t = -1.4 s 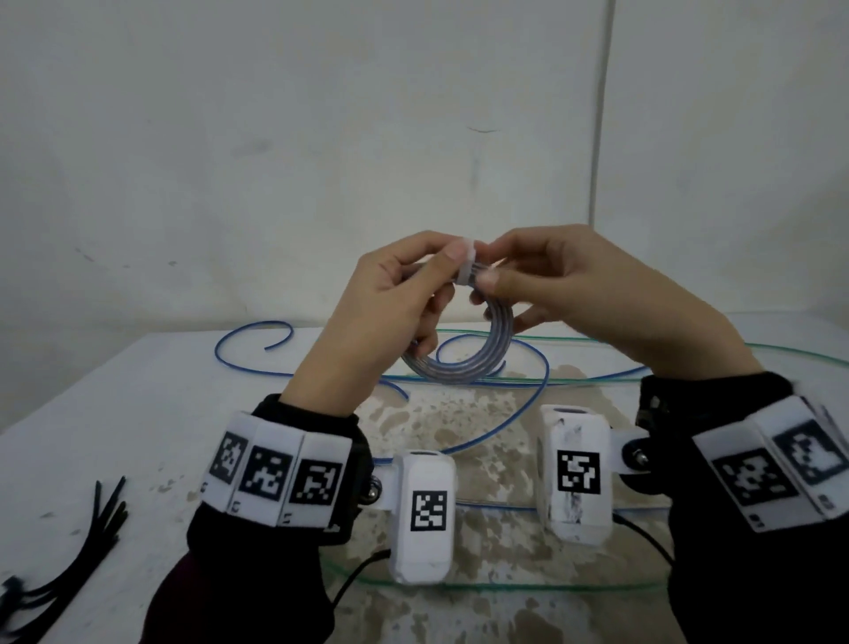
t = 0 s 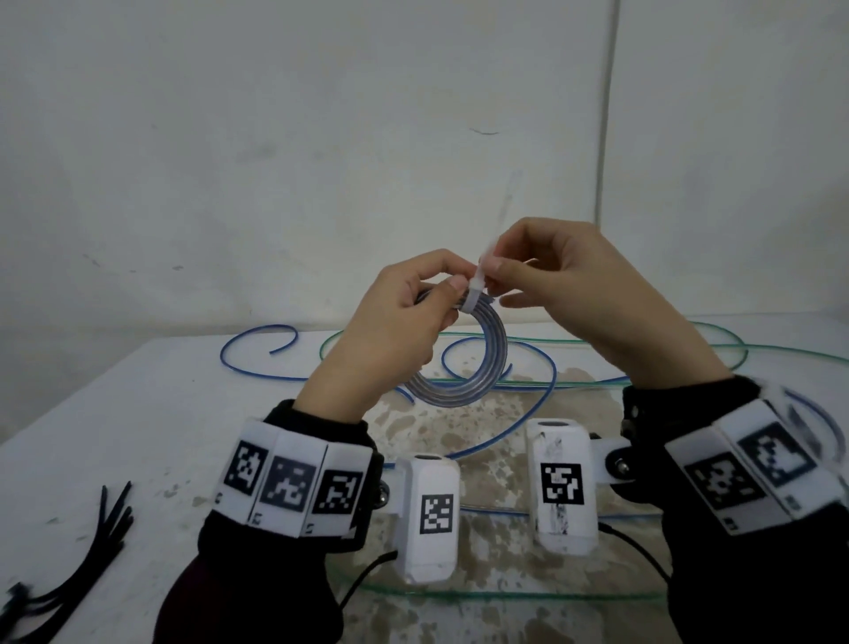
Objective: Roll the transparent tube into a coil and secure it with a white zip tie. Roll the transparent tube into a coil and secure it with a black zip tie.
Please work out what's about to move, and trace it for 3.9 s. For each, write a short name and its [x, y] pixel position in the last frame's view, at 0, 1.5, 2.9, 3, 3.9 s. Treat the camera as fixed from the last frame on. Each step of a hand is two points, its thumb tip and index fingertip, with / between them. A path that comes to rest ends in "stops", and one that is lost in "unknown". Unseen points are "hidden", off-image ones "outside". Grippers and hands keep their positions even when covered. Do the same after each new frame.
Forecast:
coiled transparent tube: [455, 351] [672, 392] hidden hidden outside
white zip tie: [476, 284] [584, 326] hidden hidden hidden
transparent tube with blue tint: [494, 513] [494, 513] [748, 503] [735, 504] [572, 230]
left hand: [458, 276]/[482, 289] [566, 320]/[576, 311] [635, 423]/[643, 428] [635, 423]/[644, 427] [525, 286]/[522, 318]
right hand: [484, 258]/[484, 268] [607, 347]/[599, 334] [820, 409]/[847, 426] [809, 418]/[840, 437] [603, 227]/[590, 281]

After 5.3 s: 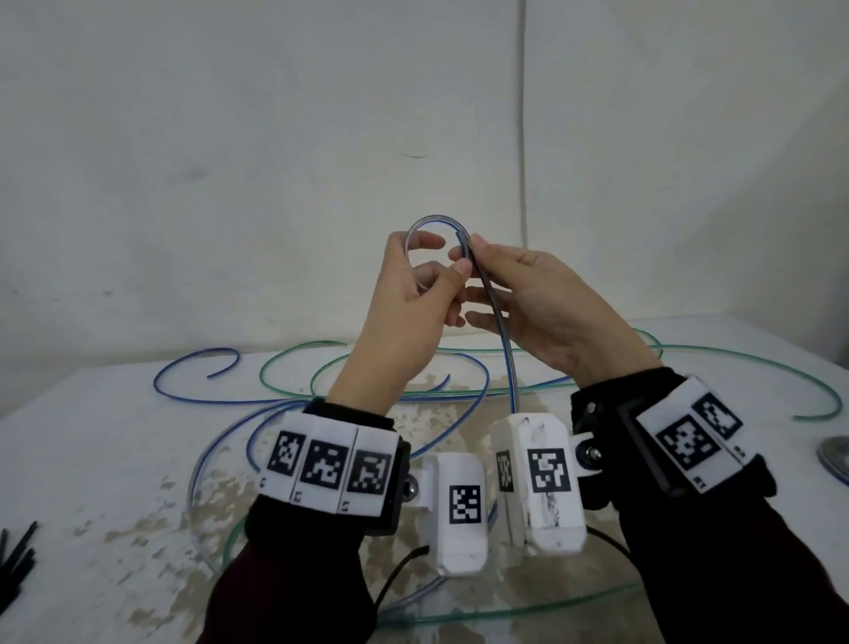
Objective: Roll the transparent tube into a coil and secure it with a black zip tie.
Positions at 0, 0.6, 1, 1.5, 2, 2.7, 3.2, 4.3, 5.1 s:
transparent tube with blue tint: [444, 239] [481, 318] [469, 306] [450, 276] [436, 280] [457, 294] [451, 282] [452, 294] [440, 281]
left hand: [459, 264]/[444, 247] [470, 272]/[474, 310] [461, 270]/[459, 305] [418, 243]/[424, 276] [409, 239]/[415, 277] [437, 261]/[459, 284] [427, 242]/[434, 273] [433, 249]/[439, 286] [425, 230]/[428, 276]
right hand: [464, 237]/[444, 258] [471, 253]/[470, 303] [471, 251]/[459, 306] [467, 244]/[469, 282] [465, 253]/[445, 287] [465, 240]/[464, 283] [460, 232]/[456, 276] stops

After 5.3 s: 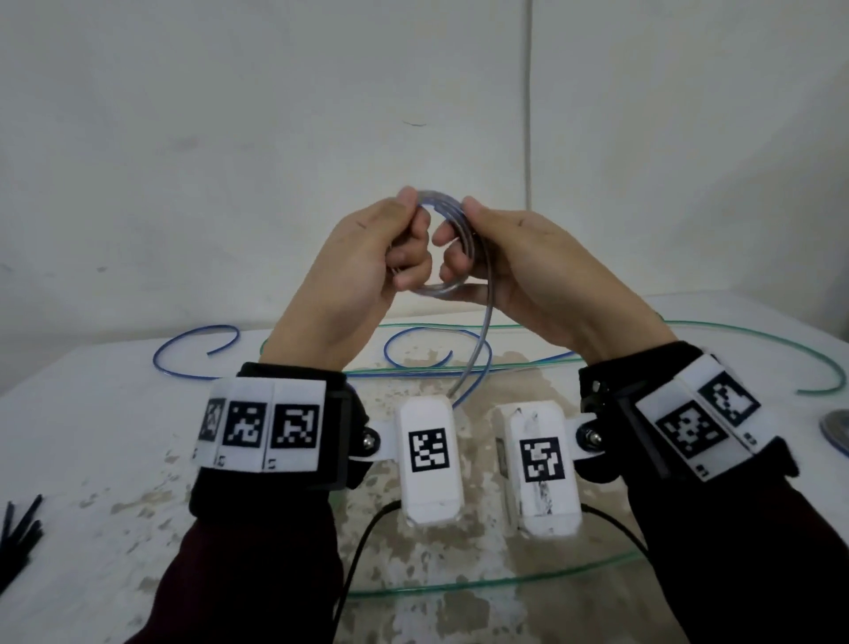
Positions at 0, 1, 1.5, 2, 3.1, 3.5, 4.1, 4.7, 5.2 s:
transparent tube with blue tint: [432, 243] [445, 255] [449, 256] [452, 236] [434, 248] [422, 226] [421, 232] [427, 209] [417, 204]
left hand: [411, 195]/[422, 239] [429, 199]/[435, 248] [431, 190]/[428, 243] [422, 183]/[416, 229] [411, 193]/[409, 237] [390, 175]/[400, 218] [386, 172]/[390, 223] [377, 161]/[400, 208] [363, 158]/[389, 202]
right hand: [459, 202]/[439, 244] [467, 200]/[460, 244] [463, 189]/[459, 240] [472, 183]/[455, 232] [459, 203]/[436, 243] [465, 187]/[438, 230] [460, 188]/[428, 229] [463, 204]/[431, 213] [471, 189]/[429, 212]

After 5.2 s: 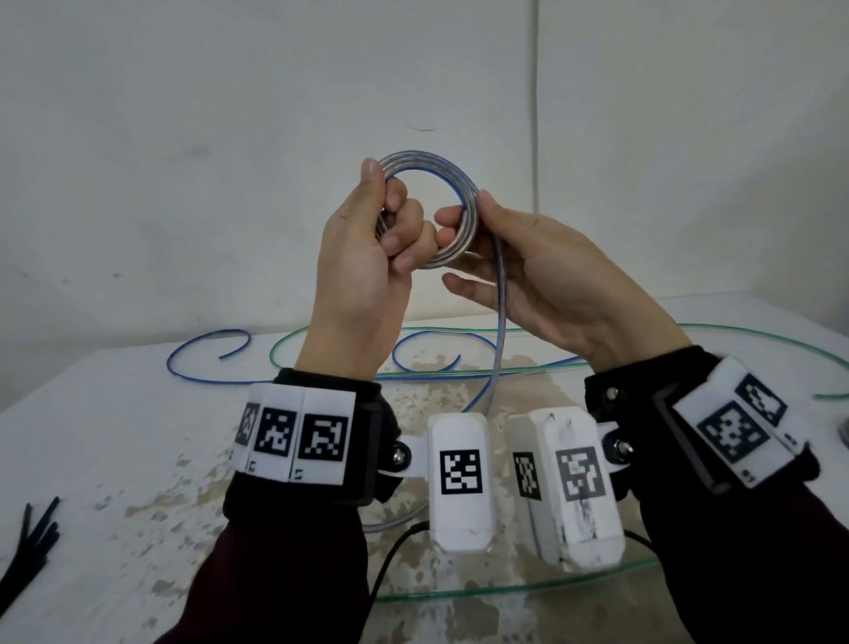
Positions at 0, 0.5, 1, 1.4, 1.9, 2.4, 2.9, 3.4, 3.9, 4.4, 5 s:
transparent tube with blue tint: [424, 210] [445, 210] [465, 281] [449, 233] [459, 286] [463, 249] [452, 242] [479, 261] [479, 280] [462, 278] [473, 271]
left hand: [372, 166]/[397, 209] [406, 175]/[416, 215] [448, 231]/[445, 274] [416, 188]/[430, 226] [447, 240]/[457, 282] [434, 208]/[447, 250] [427, 194]/[434, 237] [458, 253]/[469, 246] [456, 267]/[477, 270] [441, 218]/[450, 260] [454, 220]/[467, 256]
right hand: [478, 194]/[436, 218] [489, 193]/[484, 230] [473, 211]/[484, 257] [492, 197]/[462, 228] [469, 220]/[458, 269] [486, 195]/[477, 239] [490, 195]/[474, 240] [495, 193]/[494, 240] [483, 212]/[490, 265] [480, 213]/[469, 231] [490, 207]/[471, 248]

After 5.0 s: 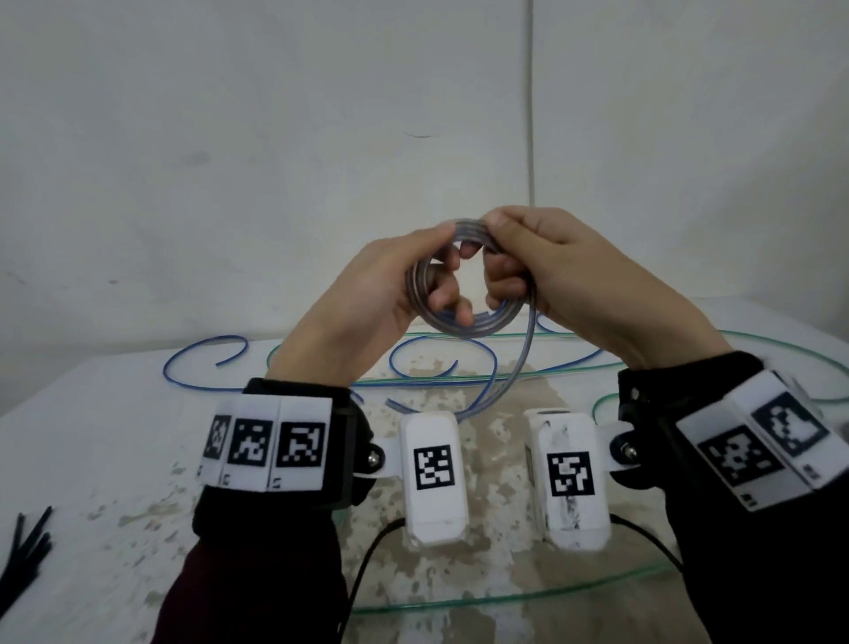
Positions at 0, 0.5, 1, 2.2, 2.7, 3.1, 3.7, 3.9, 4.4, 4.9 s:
transparent tube with blue tint: [467, 277] [438, 231] [461, 278] [461, 301] [431, 245] [432, 261] [126, 481] [65, 527] [70, 528] [223, 421]
black zip tie: hidden hidden hidden hidden hidden hidden hidden hidden [3, 497] [176, 290]
left hand: [448, 227]/[461, 263] [392, 184]/[409, 227] [441, 225]/[439, 271] [450, 236]/[451, 283] [385, 184]/[409, 231] [378, 229]/[406, 270] [1, 554]/outside outside outside [134, 299]/[123, 304]
right hand: [484, 214]/[465, 255] [490, 210]/[446, 223] [478, 212]/[468, 240] [476, 238]/[461, 282] [484, 226]/[436, 255] [470, 204]/[463, 238] [160, 390]/[138, 448] [102, 427]/[75, 493] [105, 431]/[78, 496] [208, 325]/[226, 380]

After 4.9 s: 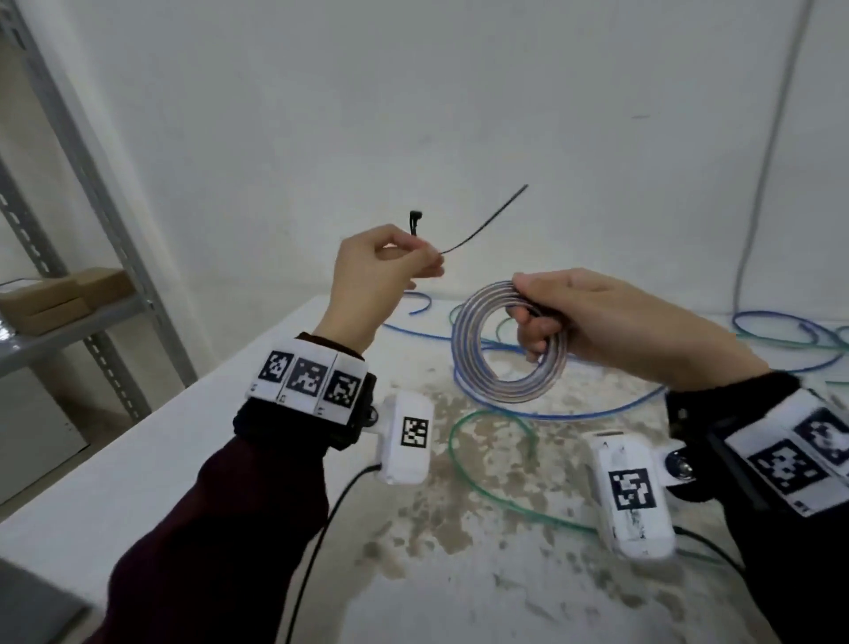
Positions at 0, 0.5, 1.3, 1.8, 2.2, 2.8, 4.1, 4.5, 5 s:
transparent tube with blue tint: [509, 343] [662, 291] [597, 285] [586, 281] [581, 285] [585, 287] [583, 292] [577, 306] [585, 311]
black zip tie: [458, 246] [586, 252] [598, 254] [620, 235] [611, 237] [612, 239] [613, 243] [617, 252] [628, 257]
left hand: [428, 250]/[427, 252] [559, 231]/[557, 210] [593, 221]/[586, 244] [584, 214]/[601, 226] [576, 216]/[602, 206] [578, 219]/[605, 211] [580, 221]/[606, 223] [593, 238]/[619, 242] [611, 246]/[633, 253]
right hand: [510, 271]/[514, 313] [676, 225]/[672, 272] [606, 228]/[601, 246] [622, 198]/[618, 246] [610, 216]/[622, 259] [613, 213]/[622, 257] [613, 213]/[621, 261] [615, 214]/[610, 231] [638, 219]/[647, 229]

